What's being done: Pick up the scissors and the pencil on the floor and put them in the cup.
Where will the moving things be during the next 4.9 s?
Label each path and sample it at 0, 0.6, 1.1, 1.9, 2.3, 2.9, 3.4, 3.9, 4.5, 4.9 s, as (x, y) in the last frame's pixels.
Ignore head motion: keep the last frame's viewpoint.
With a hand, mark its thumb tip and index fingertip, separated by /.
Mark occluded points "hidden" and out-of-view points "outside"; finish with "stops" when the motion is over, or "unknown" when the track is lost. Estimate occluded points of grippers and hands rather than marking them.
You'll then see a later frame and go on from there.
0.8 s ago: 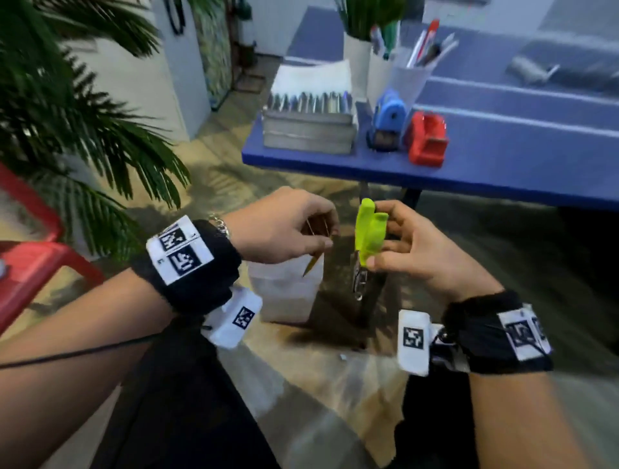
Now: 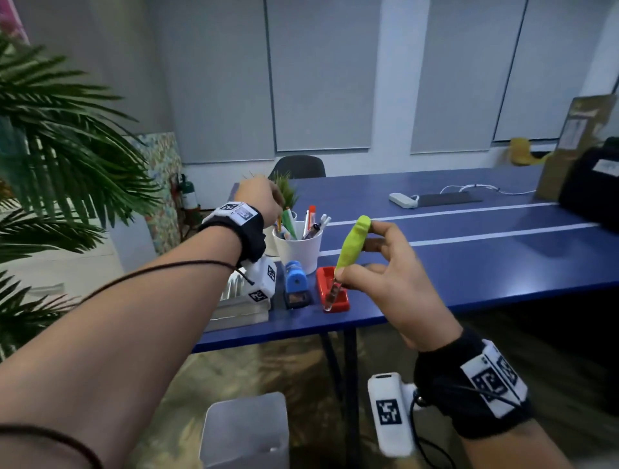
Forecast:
lime green scissors: (348, 257) (331, 234) (315, 230) (300, 226) stops
translucent pen with dark cap: hidden hidden hidden hidden hidden outside outside outside outside (348, 452)
small white eraser: outside outside outside outside outside outside outside outside outside (325, 454)
right hand: (339, 272)/(355, 230) (322, 250)/(336, 209) unknown

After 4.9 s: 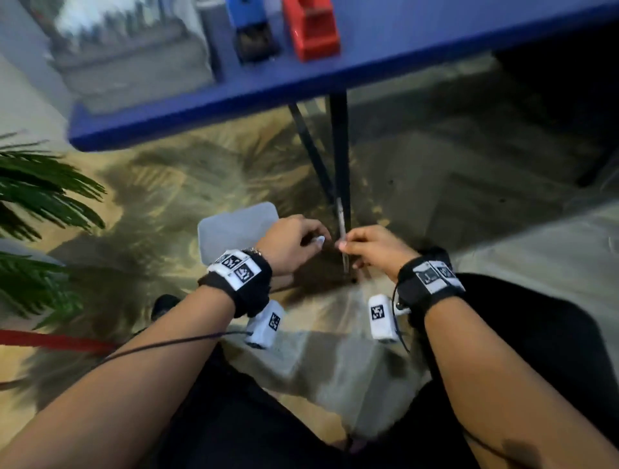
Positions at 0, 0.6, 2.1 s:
translucent pen with dark cap: (342, 235) outside hidden
small white eraser: (319, 241) outside hidden
left hand: (323, 240)/(328, 239) outside unknown
right hand: (338, 246)/(336, 250) outside unknown

